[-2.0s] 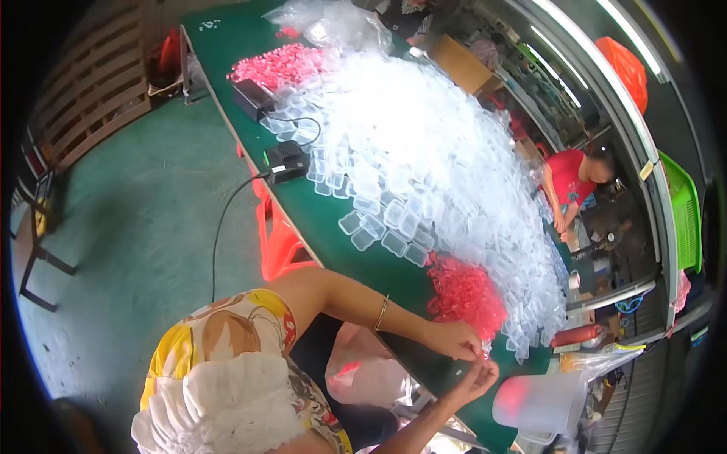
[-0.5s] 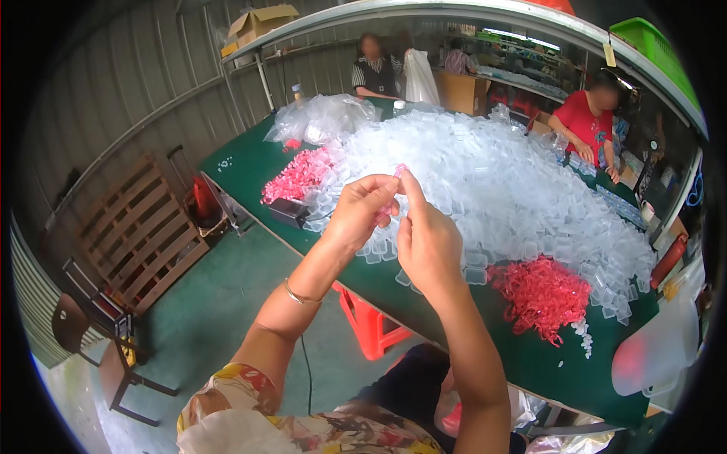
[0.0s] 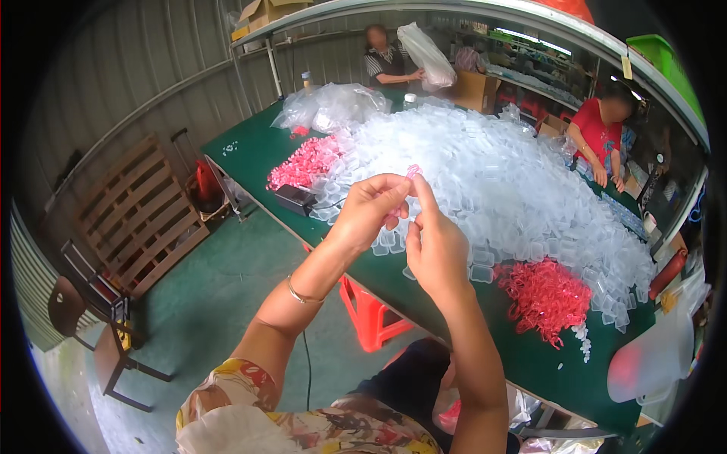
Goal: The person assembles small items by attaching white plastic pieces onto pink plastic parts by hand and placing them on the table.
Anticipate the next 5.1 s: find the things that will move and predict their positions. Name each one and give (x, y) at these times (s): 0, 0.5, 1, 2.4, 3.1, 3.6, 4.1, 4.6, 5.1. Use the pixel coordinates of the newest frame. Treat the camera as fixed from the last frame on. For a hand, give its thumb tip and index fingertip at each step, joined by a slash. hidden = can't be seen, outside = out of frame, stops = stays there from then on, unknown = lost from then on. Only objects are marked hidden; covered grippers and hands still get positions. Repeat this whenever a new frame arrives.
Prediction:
translucent pink plastic part: (413, 173) (407, 173) (422, 189) (480, 218) (492, 245) (498, 270) (510, 334) (538, 357) (458, 137)
handful of pink plastic parts: (394, 211) (386, 214) (396, 221) (440, 239) (436, 265) (444, 285) (460, 326) (501, 349) (425, 203)
left hand: (404, 182)/(413, 183) (396, 186)/(405, 187) (412, 203)/(420, 206) (464, 241)/(473, 238) (470, 267)/(480, 264) (475, 287)/(486, 285) (486, 344)/(494, 340) (516, 370)/(523, 364) (441, 162)/(451, 158)
right hand: (416, 223)/(423, 175) (411, 227)/(415, 180) (428, 239)/(434, 194) (472, 275)/(480, 233) (476, 294)/(489, 257) (478, 314)/(492, 280) (502, 337)/(533, 308) (533, 363)/(546, 343) (525, 369)/(538, 350)

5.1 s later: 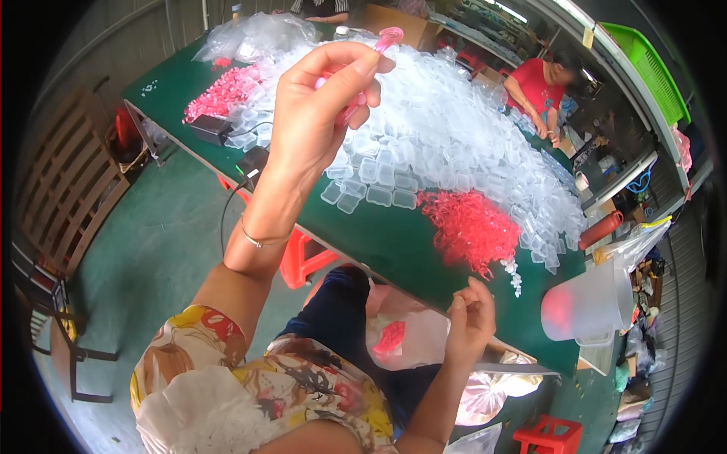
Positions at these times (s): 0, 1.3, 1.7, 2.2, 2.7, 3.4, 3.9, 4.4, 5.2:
handful of pink plastic parts: (344, 104) (461, 308) (471, 293) (469, 288) stops
small white plastic piece: (491, 297) (491, 297) (491, 297) (487, 297) (471, 295) hidden hidden hidden hidden
left hand: (366, 62)/(378, 59) (462, 322)/(467, 319) (472, 305)/(474, 301) (467, 297)/(471, 292) stops
right hand: (458, 299)/(471, 279) (475, 322)/(473, 315) (491, 309)/(492, 307) (492, 303)/(493, 301) (472, 304)/(475, 300) (502, 295)/(502, 288) (515, 286)/(516, 286) (486, 302)/(488, 299) (483, 303)/(485, 301)

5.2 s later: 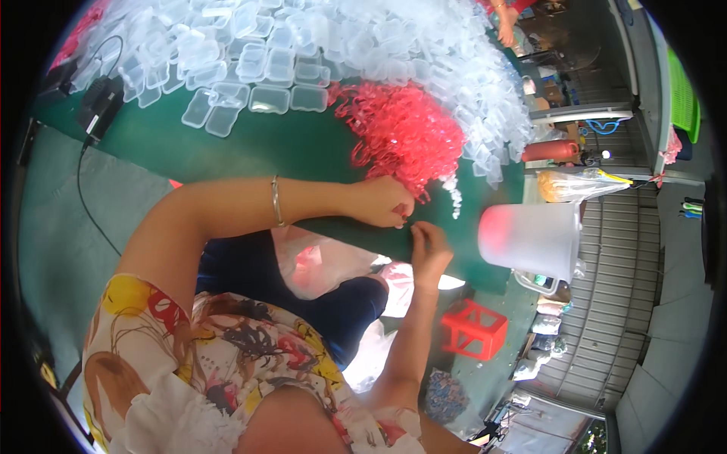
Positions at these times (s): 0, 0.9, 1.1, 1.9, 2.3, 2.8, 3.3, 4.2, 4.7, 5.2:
left hand: (398, 227)/(403, 215) (402, 227)/(403, 216) (398, 228)/(402, 216) (313, 266)/(332, 233) (362, 319)/(383, 315) (404, 263)/(408, 262) (407, 236)/(410, 236) (408, 218)/(420, 208) (401, 227)/(410, 218) (396, 228)/(405, 220)
right hand: (417, 228)/(421, 225) (405, 220)/(409, 219) (402, 221)/(406, 219) (399, 205)/(394, 205) (419, 218)/(415, 216) (406, 226)/(409, 222) (411, 206)/(428, 196) (412, 220)/(420, 213) (449, 224)/(449, 220) (455, 215)/(456, 214)

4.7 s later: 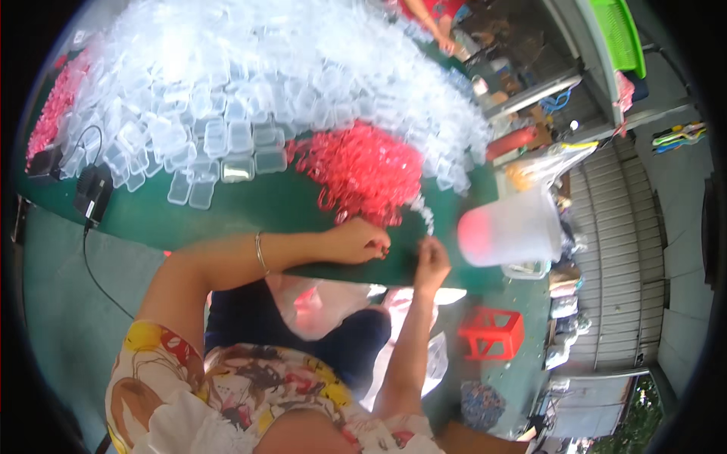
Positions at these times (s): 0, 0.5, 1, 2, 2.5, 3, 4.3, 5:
handful of pink plastic parts: (375, 246) (376, 247) (372, 247) (375, 247) (375, 244) (379, 242) (377, 246) (388, 225)
left hand: (379, 255)/(385, 246) (376, 258)/(382, 248) (375, 258)/(380, 247) (377, 255)/(382, 247) (375, 255)/(381, 246) (379, 255)/(385, 245) (380, 256)/(383, 248) (394, 233)/(395, 231)
right hand: (425, 242)/(425, 238) (431, 232)/(432, 231) (404, 258)/(403, 255) (383, 258)/(385, 256) (433, 233)/(434, 230) (426, 247)/(426, 242) (381, 252)/(386, 250) (412, 234)/(412, 230)

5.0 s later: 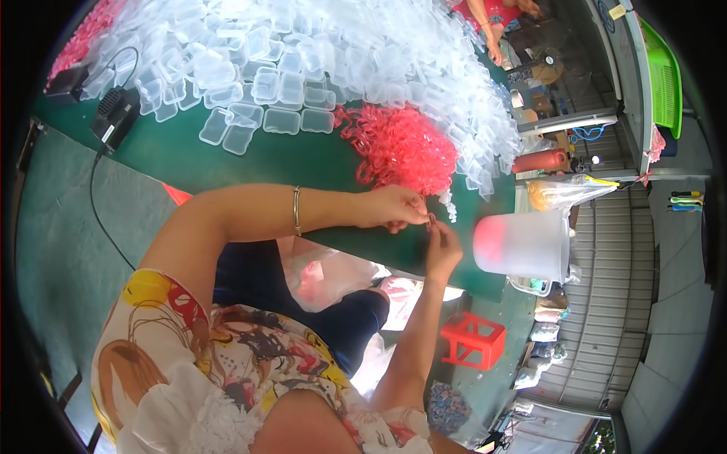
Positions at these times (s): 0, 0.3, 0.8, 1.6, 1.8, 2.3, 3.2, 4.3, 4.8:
handful of pink plastic parts: (418, 211) (407, 220) (405, 224) (405, 222) (405, 222) (406, 224) stops
left hand: (424, 221)/(423, 219) (411, 236)/(416, 227) (405, 238)/(412, 229) stops
right hand: (434, 226)/(435, 222) (419, 234)/(419, 228) (445, 200)/(449, 198) (436, 222)/(437, 218) (440, 220)/(442, 217) (435, 237)/(435, 234) (406, 244)/(410, 241) (436, 222)/(438, 220) (416, 246)/(418, 246)

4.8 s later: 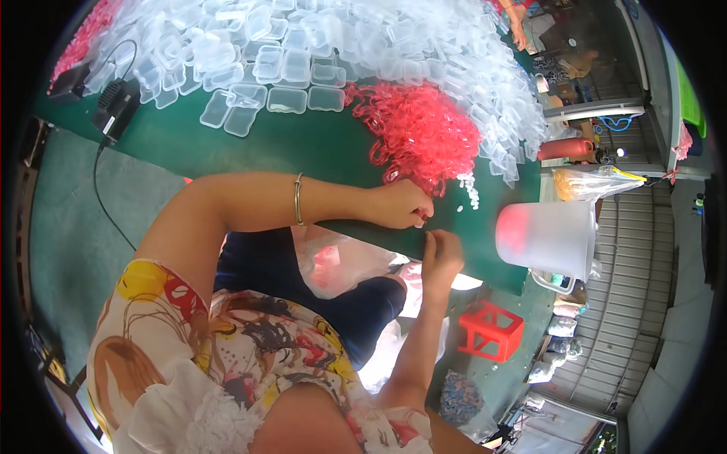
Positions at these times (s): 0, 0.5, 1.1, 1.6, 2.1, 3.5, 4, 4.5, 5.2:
handful of pink plastic parts: (420, 213) (419, 213) (428, 200) (426, 202) (421, 214) stops
cluster of small white plastic pieces: (469, 190) (469, 190) (469, 190) (469, 190) (469, 190) (469, 190) (466, 189) (451, 200) (451, 200)
left hand: (418, 224)/(427, 216) (417, 226)/(422, 218) (431, 215)/(434, 210) (434, 219)/(435, 211) (419, 225)/(423, 217) stops
right hand: (434, 232)/(436, 232) (431, 221)/(433, 219) (449, 208)/(447, 204) (437, 222)/(441, 220) (463, 212)/(467, 207) (466, 197)/(477, 188) (456, 181)/(464, 181) (465, 190)/(472, 184) (474, 196)/(475, 193)

